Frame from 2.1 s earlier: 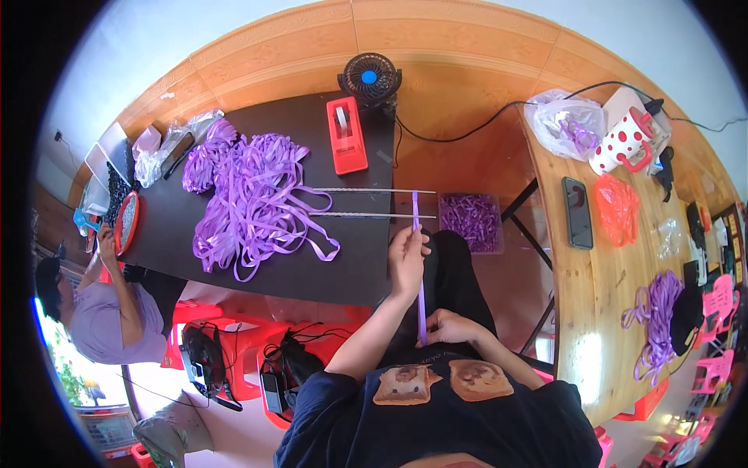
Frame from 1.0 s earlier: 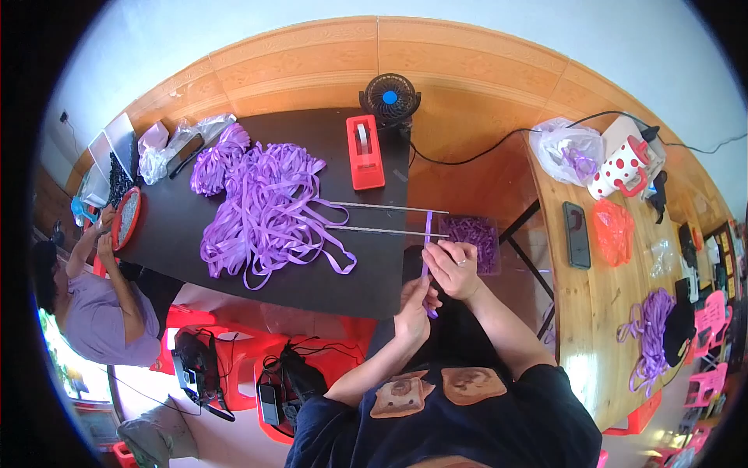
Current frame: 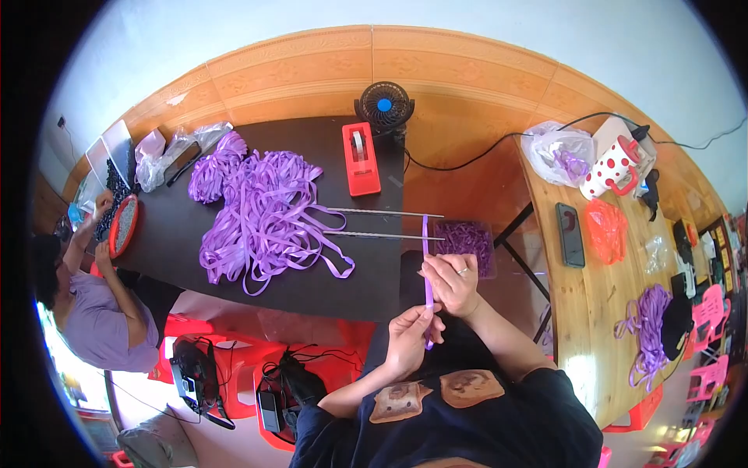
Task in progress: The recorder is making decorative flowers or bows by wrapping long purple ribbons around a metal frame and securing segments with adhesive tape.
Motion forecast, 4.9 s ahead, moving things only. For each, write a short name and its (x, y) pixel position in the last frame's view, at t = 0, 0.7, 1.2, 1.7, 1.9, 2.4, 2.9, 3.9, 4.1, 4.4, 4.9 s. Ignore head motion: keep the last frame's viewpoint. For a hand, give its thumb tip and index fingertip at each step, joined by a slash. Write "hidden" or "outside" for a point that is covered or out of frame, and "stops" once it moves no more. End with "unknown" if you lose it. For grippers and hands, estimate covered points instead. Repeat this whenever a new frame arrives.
purple ribbon loop: (428, 278) (425, 206) (419, 218) (424, 244) (423, 240) (420, 262) (421, 261) (429, 253) (430, 215) (426, 218) (424, 241)
left hand: (427, 313)/(439, 307) (431, 272)/(438, 268) (423, 243)/(419, 227) (425, 238)/(428, 229) (422, 255)/(429, 252) (420, 291)/(428, 292) (418, 311)/(422, 312) (425, 307)/(427, 298) (427, 275)/(429, 268) (423, 243)/(417, 231) (425, 236)/(428, 231)
right hand: (426, 278)/(428, 267) (428, 190)/(429, 193) (415, 207)/(419, 206) (416, 246)/(412, 243) (428, 267)/(426, 270) (438, 290)/(435, 286) (424, 288)/(424, 288) (432, 254)/(430, 242) (431, 200)/(433, 203) (421, 207)/(424, 208) (424, 237)/(420, 234)

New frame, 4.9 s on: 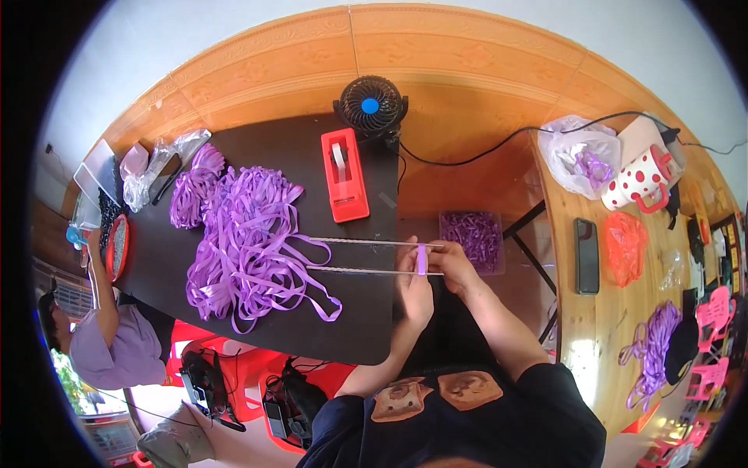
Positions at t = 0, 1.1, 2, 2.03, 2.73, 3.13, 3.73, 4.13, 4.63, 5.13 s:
purple ribbon loop: (422, 260) (418, 259) (426, 266) (425, 267) (425, 265) (426, 263) (421, 262) (421, 261) (420, 275) (422, 262)
piece of clear tape: hidden hidden hidden hidden (351, 187) (386, 205) (416, 244) (416, 243) hidden hidden
left hand: (423, 258)/(426, 253) (387, 262)/(422, 267) (387, 262)/(433, 264) (388, 262)/(434, 264) (397, 262)/(425, 252) (390, 261)/(433, 263) (387, 267)/(430, 267) (387, 267)/(429, 266) (386, 268)/(431, 268) (392, 267)/(434, 267)
right hand: (424, 254)/(419, 249) (418, 279)/(412, 287) (354, 178)/(360, 191) (350, 178)/(356, 190) (355, 200)/(358, 206) (385, 210)/(390, 210) (427, 260)/(431, 261) (426, 257)/(432, 258) stops

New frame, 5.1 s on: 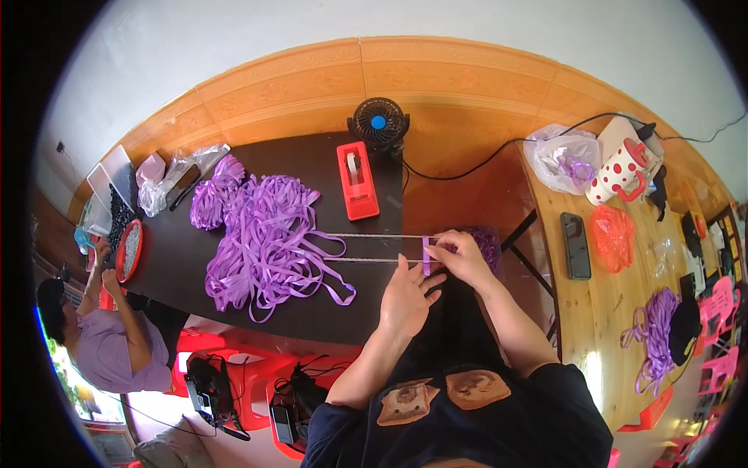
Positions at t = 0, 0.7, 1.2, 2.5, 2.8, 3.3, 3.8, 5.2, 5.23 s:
right hand: (430, 252)/(436, 253) (420, 260)/(414, 262) (416, 253)/(408, 248) (443, 225)/(416, 219) (444, 232)/(440, 226) (430, 249)/(432, 253) (439, 249)/(432, 250) (419, 238)/(427, 216) (419, 237)/(427, 215)

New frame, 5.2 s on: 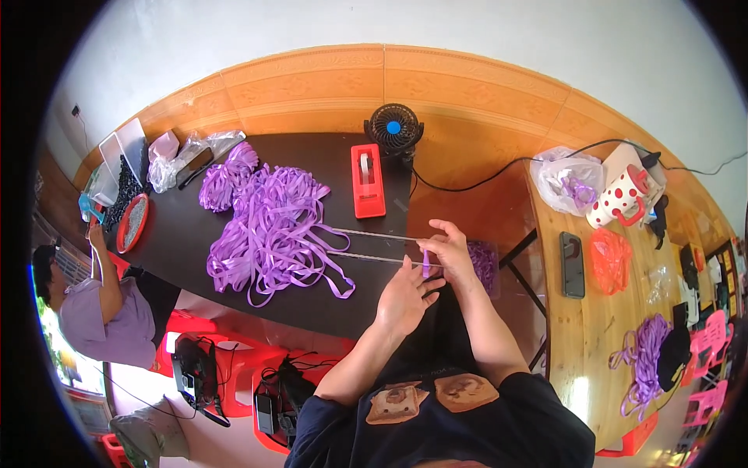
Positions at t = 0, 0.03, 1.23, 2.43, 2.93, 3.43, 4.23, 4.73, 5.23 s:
purple ribbon loop: (425, 262) (425, 262) hidden (437, 311) (450, 290) (481, 305) (450, 320) (470, 301) (476, 317)
left hand: (404, 259)/(434, 264) (404, 259)/(434, 264) (354, 306)/(345, 293) (304, 261)/(302, 253) (472, 311)/(476, 303) (476, 351)/(478, 350) (451, 322)/(456, 319) (468, 337)/(472, 333) (471, 377)/(478, 372)
right hand: (421, 242)/(431, 223) (421, 242)/(431, 222) (485, 258)/(490, 249) (486, 283)/(485, 274) (482, 288)/(482, 279) (485, 270)/(491, 263) (463, 315)/(462, 308) (471, 281)/(477, 278) (480, 266)/(483, 265)

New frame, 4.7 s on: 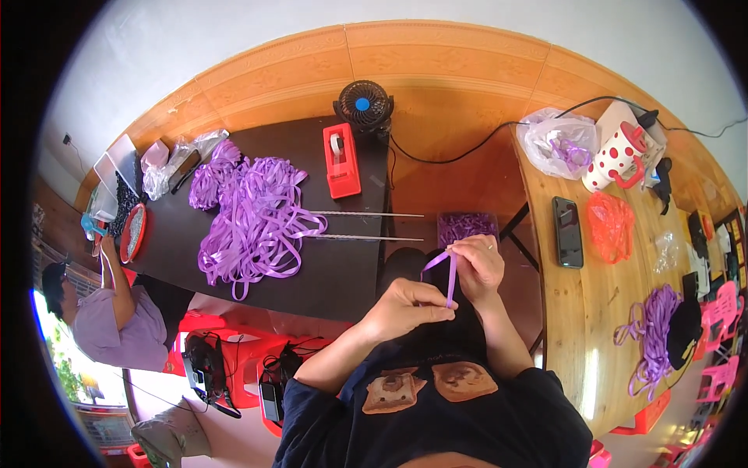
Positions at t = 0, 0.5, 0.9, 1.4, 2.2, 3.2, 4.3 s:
purple ribbon loop: (450, 275) (457, 291) (454, 296) (451, 272) (434, 232) (441, 243) (408, 217)
left hand: (449, 313)/(453, 308) (452, 356)/(459, 351) (449, 377)/(452, 373) (444, 322)/(455, 297) (422, 198)/(425, 169) (441, 254)/(452, 232) (411, 245)/(408, 238)
right hand: (452, 253)/(456, 250) (464, 237)/(466, 236) (469, 232)/(472, 231) (467, 239)/(470, 237) (449, 295)/(450, 289) (460, 260)/(467, 243) (413, 203)/(410, 195)

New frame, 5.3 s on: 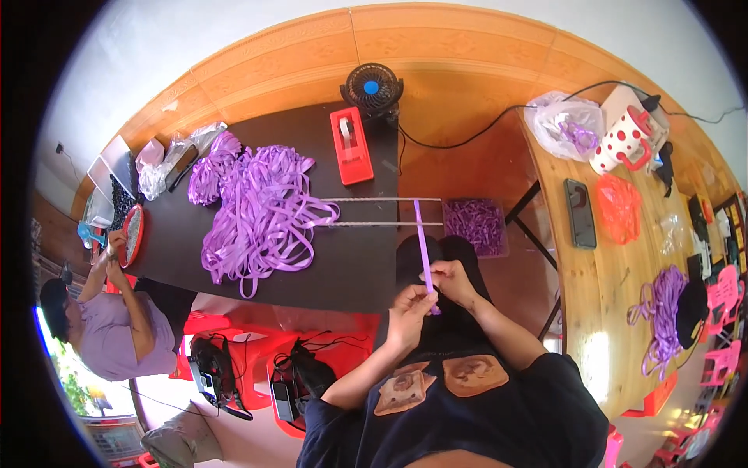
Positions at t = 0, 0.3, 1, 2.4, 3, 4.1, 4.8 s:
purple ribbon loop: (424, 257) (419, 266) (420, 273) (414, 200) (420, 208) (421, 244) (422, 246)
left hand: (432, 294)/(433, 294) (419, 306)/(418, 305) (423, 304)/(419, 303) (428, 286)/(436, 280) (424, 224)/(416, 209) (421, 291)/(431, 292) (420, 301)/(434, 305)
right hand: (424, 279)/(425, 280) (425, 319)/(427, 321) (422, 349)/(424, 348) (426, 180)/(425, 183) (416, 201)/(414, 207) (421, 273)/(420, 280) (425, 280)/(421, 270)

